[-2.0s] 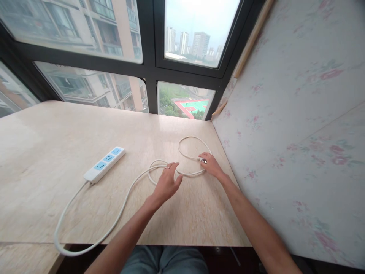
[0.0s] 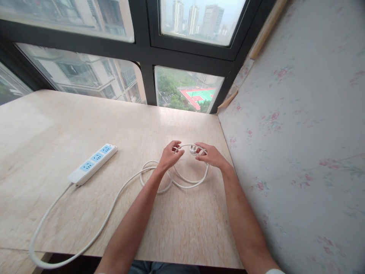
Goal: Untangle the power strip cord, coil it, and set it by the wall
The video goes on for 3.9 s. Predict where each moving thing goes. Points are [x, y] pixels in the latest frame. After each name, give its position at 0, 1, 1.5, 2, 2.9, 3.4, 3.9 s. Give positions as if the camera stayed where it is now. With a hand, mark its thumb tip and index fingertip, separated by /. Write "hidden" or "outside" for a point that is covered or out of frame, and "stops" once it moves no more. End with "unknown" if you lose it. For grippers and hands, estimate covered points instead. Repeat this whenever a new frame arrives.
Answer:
white power strip with long cord: [174, 167] [175, 167] [171, 164] stops
left hand: [183, 150]/[182, 143] [181, 135]/[180, 143] [177, 136]/[173, 145] [169, 126]/[168, 133] [177, 150]/[176, 143] [175, 149]/[177, 141] [180, 143]/[174, 141]
right hand: [197, 157]/[193, 145] [200, 156]/[199, 150] [194, 145]/[192, 146] [198, 151]/[192, 152] [205, 138]/[201, 141] [207, 135]/[201, 138] [205, 134]/[199, 137]

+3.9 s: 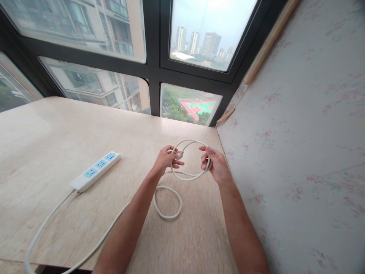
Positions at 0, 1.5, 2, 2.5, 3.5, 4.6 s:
white power strip with long cord: [174, 172] [174, 172] [170, 166] [171, 165] [177, 159] [182, 158]
left hand: [183, 154]/[177, 152] [174, 139]/[173, 153] [156, 136]/[161, 150] [154, 143]/[163, 157] [171, 143]/[176, 153] [187, 152]/[191, 157]
right hand: [207, 147]/[201, 149] [202, 150]/[197, 148] [192, 162]/[188, 161] [198, 149]/[194, 157] [200, 149]/[195, 152] [201, 152]/[199, 152]

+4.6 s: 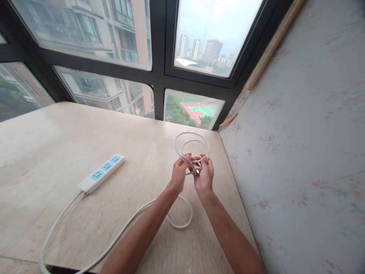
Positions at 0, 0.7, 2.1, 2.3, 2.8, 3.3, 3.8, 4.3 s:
white power strip with long cord: [185, 161] [164, 197] [153, 198] [149, 205] [143, 203] [142, 205] [134, 215] [131, 217]
left hand: [190, 156]/[194, 161] [159, 171]/[171, 174] [127, 172]/[133, 192] [127, 181]/[131, 201] [126, 190]/[132, 213] [122, 196]/[127, 221] [126, 195]/[134, 194] unknown
right hand: [204, 155]/[203, 156] [184, 167]/[182, 169] [178, 175]/[176, 172] [181, 173]/[176, 169] [151, 186]/[157, 183] [150, 184]/[150, 170] [145, 183]/[147, 180] [135, 193]/[140, 187]

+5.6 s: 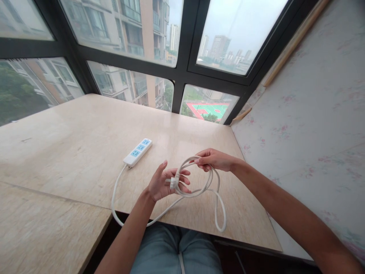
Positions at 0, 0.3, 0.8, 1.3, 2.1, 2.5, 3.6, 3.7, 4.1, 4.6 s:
white power strip with long cord: [182, 186] [186, 191] [180, 181] [176, 172] [173, 167] [165, 161] [167, 156] [167, 155] [175, 162] [183, 164]
left hand: [168, 162]/[187, 175] [189, 164]/[187, 177] [163, 154]/[171, 170] [154, 158]/[167, 170] [149, 157]/[163, 170] [135, 148]/[151, 161] [132, 150]/[146, 158] [135, 150]/[148, 159] [147, 155]/[159, 165] [164, 165]/[177, 177]
right hand: [195, 163]/[194, 167] [193, 164]/[190, 167] [202, 169]/[194, 162] [195, 187]/[190, 170] [198, 187]/[190, 181] [207, 197]/[199, 183] [238, 151]/[236, 150] [235, 153]/[232, 152] [225, 161]/[221, 159] [202, 175]/[199, 169]

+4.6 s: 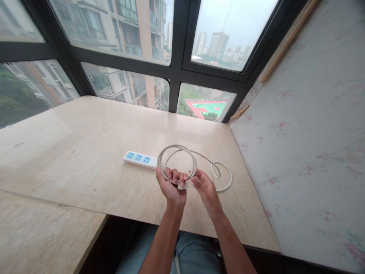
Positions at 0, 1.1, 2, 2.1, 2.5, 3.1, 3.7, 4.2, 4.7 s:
white power strip with long cord: [177, 166] [185, 174] [185, 171] [184, 170] [182, 171] [179, 175] [180, 177] [179, 182] [180, 182]
left hand: [156, 167]/[170, 179] [179, 167]/[183, 170] [169, 167]/[171, 168] [169, 168]/[172, 166] [166, 170]/[171, 166] [164, 172]/[169, 172] [165, 172]/[167, 182] [157, 171]/[161, 187] [158, 171]/[163, 183]
right hand: [196, 176]/[193, 170] [205, 166]/[200, 170] [208, 170]/[210, 170] [208, 171]/[210, 170] [193, 190]/[190, 180] [195, 196]/[192, 185] [207, 178]/[209, 169] [205, 176]/[198, 169] [199, 190]/[195, 170]

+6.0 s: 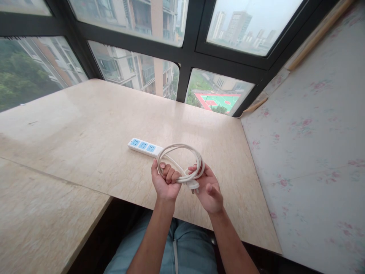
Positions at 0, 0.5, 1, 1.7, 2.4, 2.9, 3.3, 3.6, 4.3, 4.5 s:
white power strip with long cord: [180, 164] [181, 161] [191, 161] [215, 163] [222, 168] [238, 158] [239, 162] [232, 170] [219, 188] [223, 194]
left hand: [156, 160]/[162, 169] [159, 161]/[167, 171] [174, 161]/[184, 164] [212, 172]/[211, 159] [213, 173]/[214, 175] [216, 181]/[214, 181] [196, 184]/[190, 170] [196, 186]/[200, 180] [184, 175]/[190, 173] [195, 172]/[200, 174]
right hand: [209, 186]/[198, 163] [202, 172]/[209, 156] [219, 151]/[218, 142] [258, 137]/[248, 128] [286, 139]/[274, 127] [303, 134]/[306, 134] [306, 155]/[307, 157] [302, 168]/[298, 165] [270, 179]/[261, 169] [278, 179]/[266, 170]

